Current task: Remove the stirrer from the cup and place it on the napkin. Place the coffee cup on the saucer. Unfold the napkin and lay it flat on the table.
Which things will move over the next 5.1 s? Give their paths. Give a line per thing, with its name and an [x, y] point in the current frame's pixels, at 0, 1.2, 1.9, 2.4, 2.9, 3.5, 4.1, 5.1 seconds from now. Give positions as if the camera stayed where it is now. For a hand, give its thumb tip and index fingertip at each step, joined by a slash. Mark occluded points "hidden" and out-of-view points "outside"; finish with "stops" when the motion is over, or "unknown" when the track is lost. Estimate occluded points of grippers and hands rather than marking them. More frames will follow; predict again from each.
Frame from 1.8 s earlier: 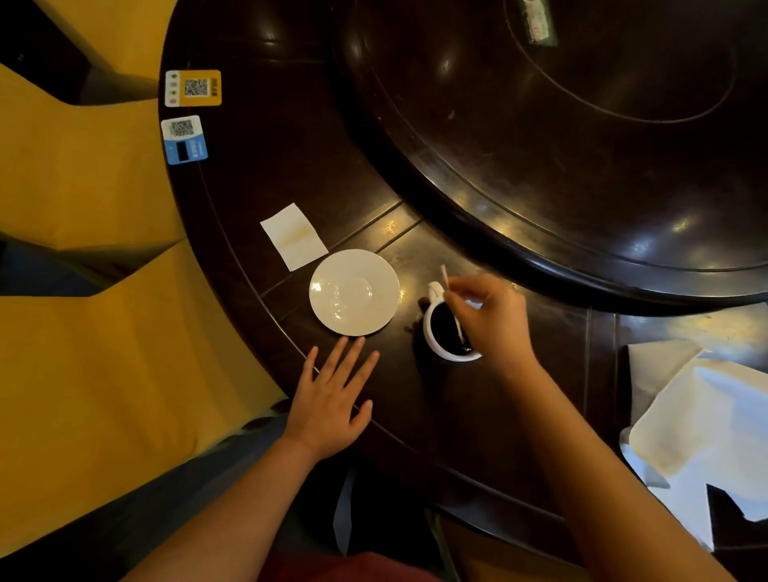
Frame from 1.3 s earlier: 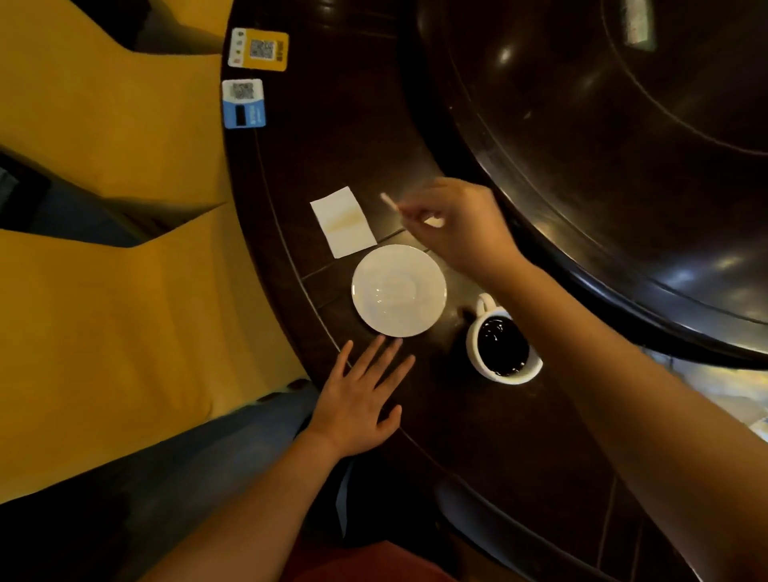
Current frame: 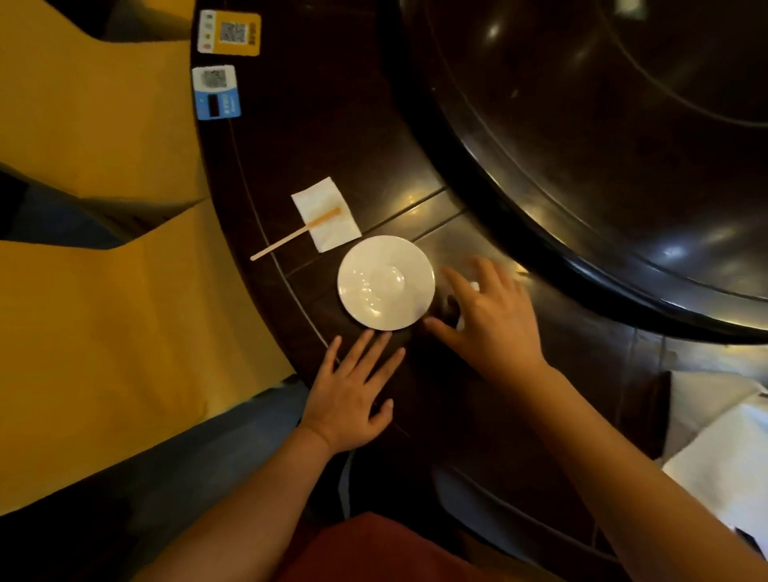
white coffee cup: [484, 314] [401, 275] [387, 275] [389, 277] stops
white cloth napkin: [726, 450] [726, 450] [726, 450] [726, 450] [726, 450] [687, 434] [672, 444] [701, 394]
left hand: [389, 399]/[397, 345] [389, 399]/[395, 344] [390, 399]/[396, 344] [390, 398]/[393, 347] [477, 418]/[482, 381] [661, 484]/[730, 474] [679, 455]/[672, 465] outside
right hand: [430, 322]/[444, 266] [376, 312]/[398, 229] [364, 306]/[380, 227] [369, 310]/[394, 231] [578, 471]/[594, 460] [669, 506]/[735, 479] [641, 505]/[672, 490] outside

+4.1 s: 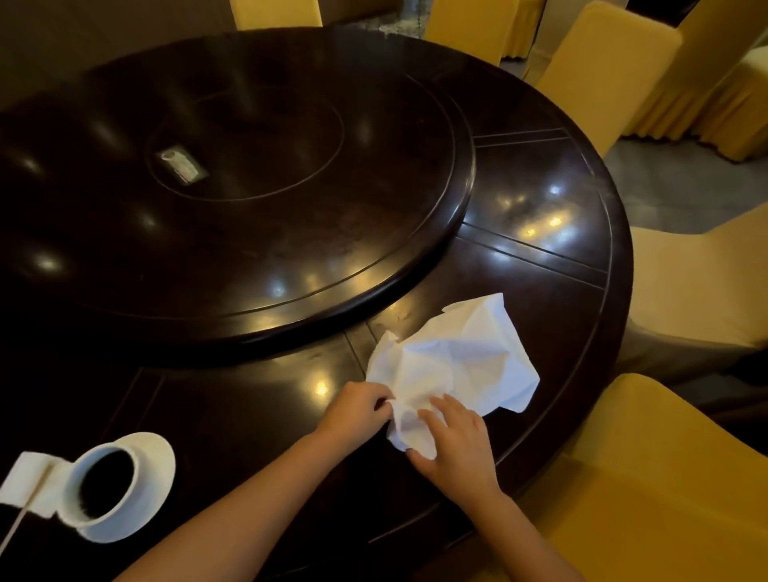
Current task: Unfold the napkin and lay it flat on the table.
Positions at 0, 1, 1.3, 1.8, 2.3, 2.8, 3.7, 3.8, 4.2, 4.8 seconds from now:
white cloth napkin: [454, 366] [342, 359] [316, 286] [259, 183] [323, 348] [339, 389] [337, 411] stops
left hand: [387, 397]/[395, 405] [84, 324]/[103, 319] [21, 181]/[46, 196] outside [228, 504]/[230, 504] [240, 581]/[242, 581] [328, 513]/[321, 467] [305, 514]/[292, 468] [285, 462]/[256, 429] [287, 407]/[269, 371]
right hand: [408, 448]/[416, 417] [405, 288]/[400, 302] [389, 64]/[382, 70] [428, 135]/[419, 134] [434, 427]/[426, 423] [473, 509]/[463, 495] [359, 510]/[355, 464] [383, 494]/[382, 447] [382, 437]/[390, 395] [371, 372]/[365, 340]

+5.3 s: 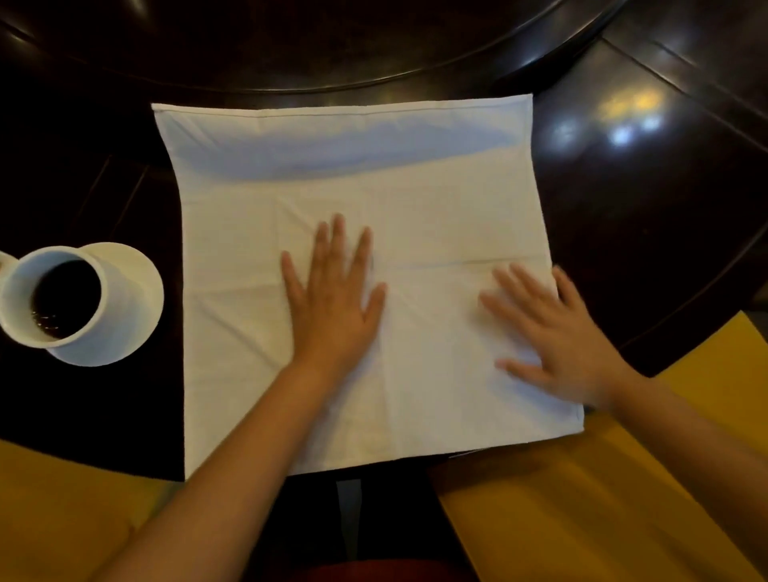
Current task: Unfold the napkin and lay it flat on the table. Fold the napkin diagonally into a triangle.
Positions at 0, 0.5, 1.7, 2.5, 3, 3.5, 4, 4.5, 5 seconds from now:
white cloth napkin: [374, 270] [364, 273] [293, 281] [309, 274] [365, 332] [353, 327] [341, 331] [370, 314] [366, 292]
left hand: [377, 284]/[361, 232] [420, 303]/[404, 251] [220, 309]/[205, 265] [238, 313]/[210, 266] [280, 365]/[267, 310] [252, 336]/[240, 299] [241, 319]/[225, 288] [354, 339]/[346, 278] [400, 321]/[384, 266]
right hand: [491, 351]/[485, 287] [573, 435]/[538, 394] [237, 139]/[237, 148] [233, 177]/[225, 170] [301, 199]/[301, 199] [288, 187]/[290, 182] [282, 190]/[292, 161] [407, 304]/[416, 252] [413, 278]/[422, 228]

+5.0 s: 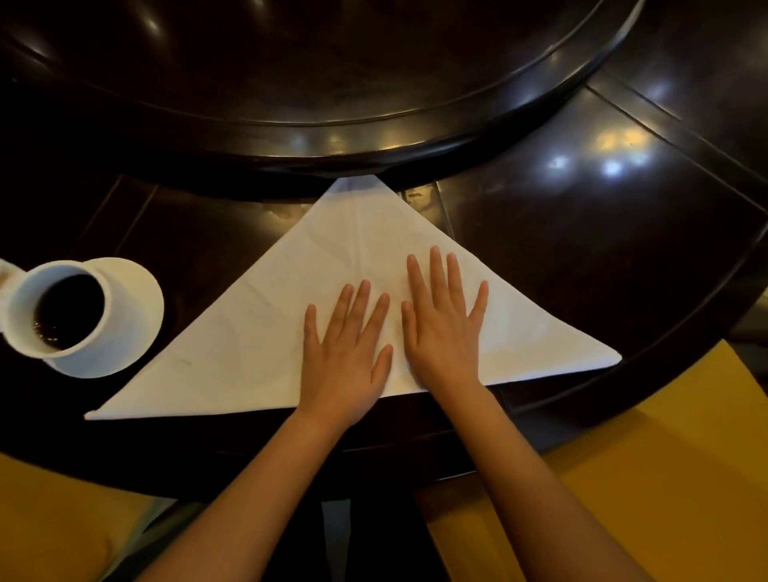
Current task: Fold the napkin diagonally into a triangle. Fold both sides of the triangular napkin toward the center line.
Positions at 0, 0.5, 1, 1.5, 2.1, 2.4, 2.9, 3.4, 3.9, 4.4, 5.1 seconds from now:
white cloth napkin: [360, 312] [371, 321] [371, 321] [371, 321] [371, 321] [371, 321] [371, 321] [371, 321] [374, 334] [399, 339] [355, 325]
left hand: [392, 341]/[378, 288] [388, 343]/[378, 288] [404, 339]/[386, 287] [327, 355]/[307, 304] [259, 375]/[216, 331] [346, 339]/[315, 296] [359, 344]/[323, 294] [428, 354]/[415, 298] [428, 356]/[413, 297] [428, 354]/[410, 297] [424, 348]/[398, 292]
right hand: [406, 300]/[416, 253] [522, 351]/[555, 313] [437, 327]/[452, 278] [411, 335]/[426, 286] [388, 363]/[397, 307] [354, 318]/[332, 280] [381, 209]/[407, 171] [561, 356]/[587, 318] [607, 370]/[623, 362] [583, 303]/[582, 289] [386, 183]/[387, 184]

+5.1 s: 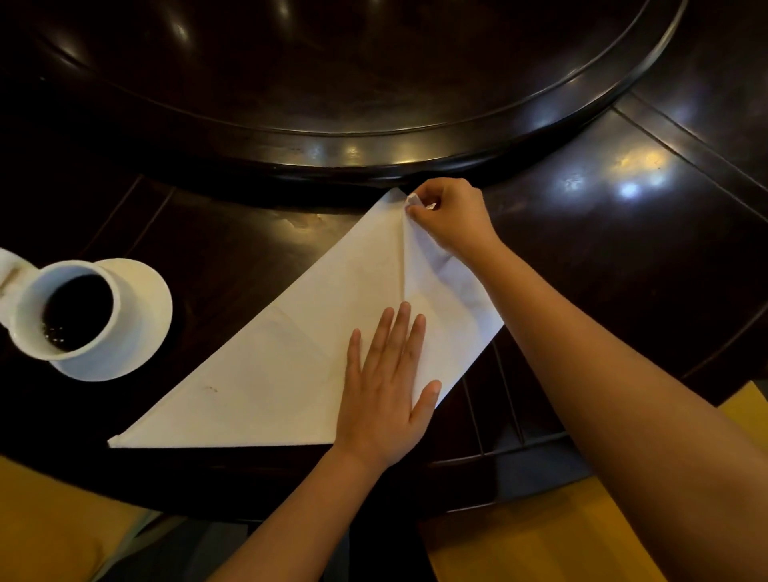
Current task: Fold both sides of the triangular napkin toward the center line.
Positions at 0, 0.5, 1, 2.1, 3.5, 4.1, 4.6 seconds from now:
white cloth napkin: [366, 342] [363, 339] [362, 342] [362, 342] [364, 335] [369, 326] [388, 313]
left hand: [437, 371]/[413, 311] [440, 375]/[412, 318] [430, 378]/[410, 321] [415, 410]/[402, 346] [143, 422]/[143, 422] [227, 338]/[259, 331] [315, 291]/[323, 264]
right hand: [407, 198]/[407, 199] [406, 223]/[410, 190] [394, 258]/[393, 209] [454, 314]/[436, 261] [395, 320]/[388, 270] [252, 378]/[262, 348] [369, 221]/[362, 213]

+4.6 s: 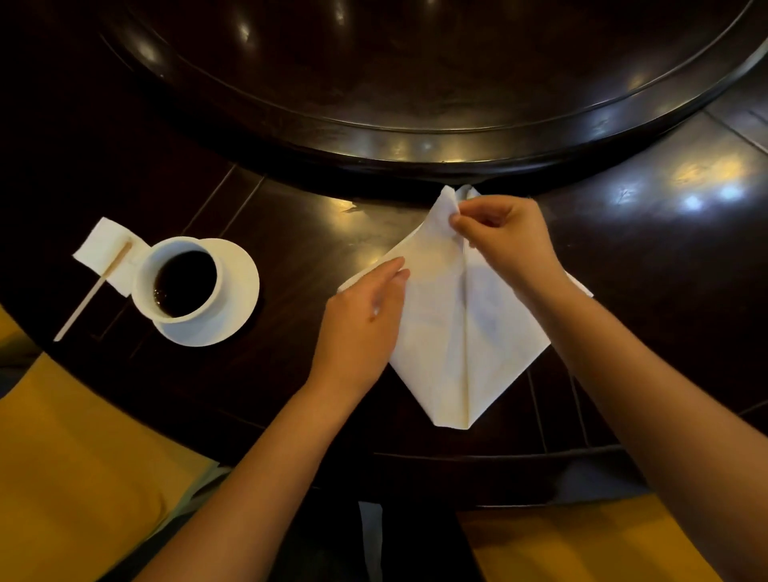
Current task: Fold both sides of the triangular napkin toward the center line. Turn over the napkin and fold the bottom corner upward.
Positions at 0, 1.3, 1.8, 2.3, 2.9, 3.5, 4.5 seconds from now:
white cloth napkin: [463, 306] [460, 304] [460, 304] [460, 304] [460, 304] [459, 313] [521, 135]
left hand: [401, 279]/[406, 254] [456, 429]/[489, 386] [456, 252]/[439, 205] [392, 280]/[370, 234] [393, 274]/[378, 232] [411, 243]/[404, 229] [405, 120]/[417, 113]
right hand: [451, 216]/[444, 207] [461, 246]/[447, 208] [461, 248]/[454, 207] [460, 251]/[455, 206] [487, 231]/[506, 184] [509, 255]/[524, 251] [634, 161]/[630, 146]

